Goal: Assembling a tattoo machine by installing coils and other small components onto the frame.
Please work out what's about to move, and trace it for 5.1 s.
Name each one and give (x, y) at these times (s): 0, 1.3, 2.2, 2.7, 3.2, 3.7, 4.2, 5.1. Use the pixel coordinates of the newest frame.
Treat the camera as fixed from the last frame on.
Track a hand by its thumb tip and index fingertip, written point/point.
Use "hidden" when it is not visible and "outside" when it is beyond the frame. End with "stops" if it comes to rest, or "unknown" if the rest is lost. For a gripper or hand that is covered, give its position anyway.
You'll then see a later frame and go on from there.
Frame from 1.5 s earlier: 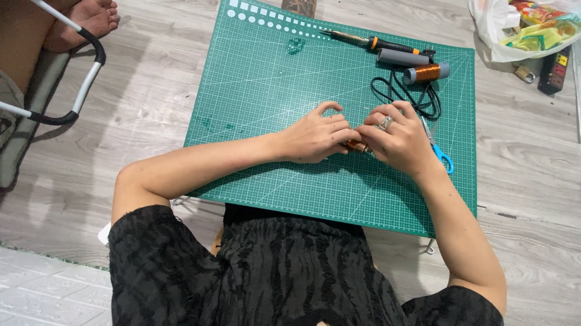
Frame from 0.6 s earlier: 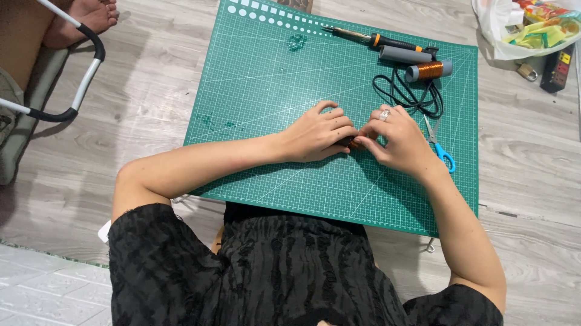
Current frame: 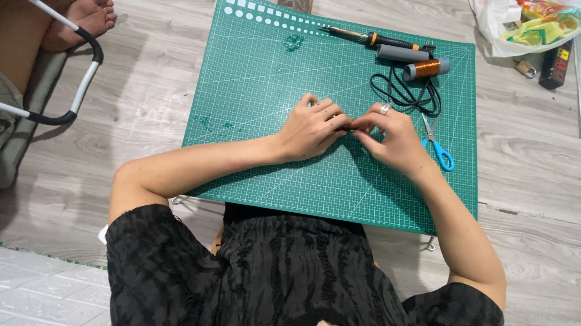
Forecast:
small motor rotor with copper windings: (342, 128) (346, 134) (347, 152) (332, 155) (322, 150) (326, 157) (323, 143) (326, 146)
left hand: (349, 127)/(346, 124) (347, 139)/(348, 130) (344, 164)/(360, 145) (347, 165)/(347, 156) (326, 194)/(328, 191) (321, 206)/(324, 199) (333, 186)/(334, 183) (333, 189)/(333, 186)
right hand: (356, 131)/(353, 127) (362, 131)/(359, 132) (372, 119)/(368, 119) (365, 118)/(359, 121) (357, 124)/(350, 124) (329, 145)/(326, 139) (390, 120)/(383, 106) (380, 147)/(343, 125)

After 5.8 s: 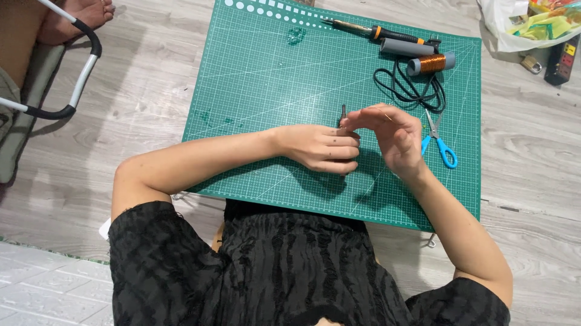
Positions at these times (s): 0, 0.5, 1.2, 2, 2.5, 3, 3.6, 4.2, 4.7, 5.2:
small motor rotor with copper windings: (342, 125) (351, 130) (357, 126) (359, 129) (361, 129) (360, 130) (356, 142) (355, 113) (350, 108) (349, 107)
left hand: (349, 169)/(356, 163) (352, 152)/(363, 159) (348, 147)/(358, 154) (345, 161)/(353, 165) (349, 158)/(353, 164) (347, 160)/(351, 166) (338, 169)/(340, 177) (348, 147)/(351, 146) (347, 135)/(362, 131) (349, 134)/(367, 129)
right hand: (403, 134)/(363, 112) (396, 118)/(379, 109) (386, 105)/(383, 93) (368, 109)/(376, 83) (383, 100)/(395, 75) (387, 106)/(380, 96) (394, 95)/(380, 86) (412, 95)/(403, 84) (408, 94)/(407, 94) (426, 86)/(424, 83)

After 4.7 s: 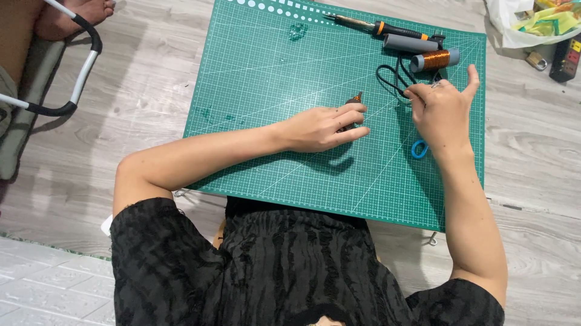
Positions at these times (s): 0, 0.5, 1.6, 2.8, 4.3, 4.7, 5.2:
small motor rotor with copper windings: (352, 105) (351, 104) (360, 125) (342, 95) (352, 102) (340, 94) (349, 100)
left hand: (350, 133)/(365, 128) (352, 132)/(369, 127) (352, 151)/(365, 160) (347, 124)/(365, 113) (351, 132)/(366, 131) (346, 120)/(368, 114) (350, 130)/(368, 128)
right hand: (412, 91)/(411, 91) (430, 83)/(429, 80) (385, 98)/(374, 99) (422, 89)/(421, 85) (425, 91)/(416, 86) (433, 84)/(433, 85) (419, 97)/(409, 70)

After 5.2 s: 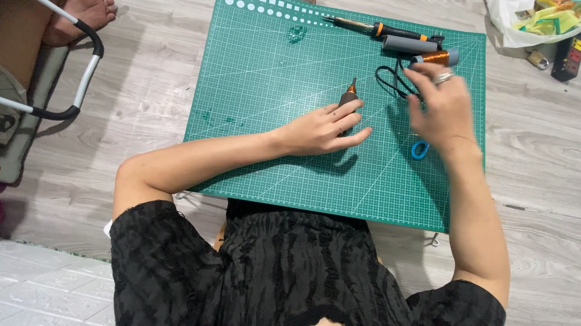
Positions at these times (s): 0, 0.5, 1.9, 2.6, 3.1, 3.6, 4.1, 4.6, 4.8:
small motor rotor with copper windings: (348, 101) (352, 113) (333, 93) (348, 105) (353, 114) (352, 111) (336, 89) (334, 88) (340, 90)
left hand: (349, 130)/(367, 129) (351, 138)/(367, 145) (342, 114)/(361, 106) (349, 138)/(365, 134) (352, 142)/(370, 147) (349, 135)/(367, 144) (344, 116)/(362, 106) (343, 110)/(363, 102) (347, 118)/(365, 108)
right hand: (418, 97)/(407, 70) (383, 102)/(376, 104) (448, 83)/(453, 83) (393, 101)/(397, 63) (390, 97)/(381, 99) (405, 89)/(395, 95) (446, 94)/(431, 82) (464, 94)/(457, 83) (461, 86)/(457, 79)

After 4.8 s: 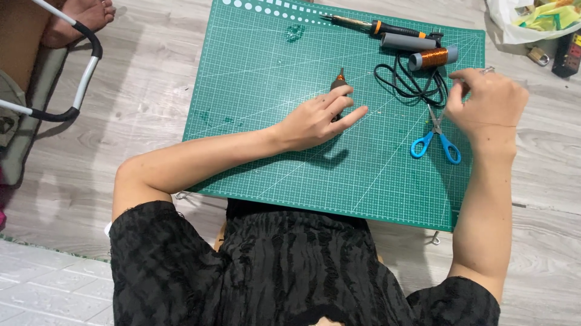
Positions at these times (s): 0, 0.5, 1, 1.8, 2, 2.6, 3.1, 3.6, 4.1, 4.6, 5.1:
small motor rotor with copper windings: (339, 89) (351, 108) (359, 130) (332, 89) (333, 88) (335, 88) (346, 99) (334, 80) (342, 86) (349, 101) (355, 124)
left hand: (347, 117)/(364, 107) (348, 136)/(371, 139) (348, 157)/(360, 169) (340, 110)/(358, 104) (343, 114)/(358, 104) (346, 113)/(360, 105) (348, 130)/(360, 128) (337, 102)/(349, 98) (345, 114)/(355, 108) (342, 131)/(365, 128) (346, 150)/(360, 161)
right hand: (460, 83)/(457, 77) (385, 98)/(380, 70) (391, 93)/(379, 98) (434, 84)/(432, 88) (468, 83)/(472, 80) (481, 62)/(518, 21) (483, 64)/(494, 34) (488, 66)/(508, 67) (502, 67)/(517, 63) (376, 111)/(377, 82) (393, 91)/(376, 90)

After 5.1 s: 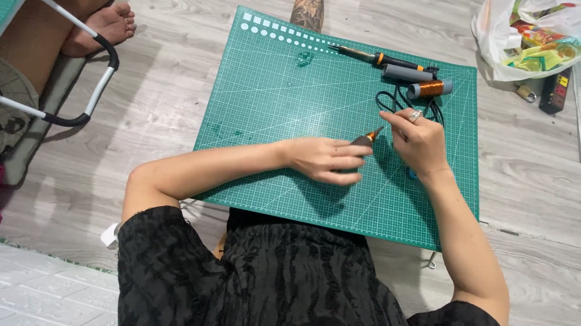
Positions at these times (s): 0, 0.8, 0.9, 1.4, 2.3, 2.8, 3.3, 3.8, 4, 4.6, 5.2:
small motor rotor with copper windings: (361, 143) (344, 111) (340, 109) (332, 106) (332, 107) (352, 122) (359, 135) (357, 129) (340, 106) (304, 74) (307, 64)
left hand: (352, 167)/(365, 178) (353, 138)/(362, 131) (350, 134)/(363, 125) (346, 129)/(364, 115) (342, 129)/(362, 117) (359, 149)/(374, 151) (358, 160)/(371, 170) (359, 155)/(369, 165) (348, 127)/(367, 127) (318, 91)/(341, 76) (318, 83)/(343, 66)
right hand: (397, 115)/(381, 114) (441, 110)/(446, 109) (452, 109)/(458, 108) (446, 117)/(459, 108) (455, 119)/(461, 98) (387, 129)/(388, 99) (386, 123)/(383, 122) (417, 110)/(411, 113) (419, 113)/(415, 107) (447, 114)/(453, 109) (472, 97)/(470, 102)

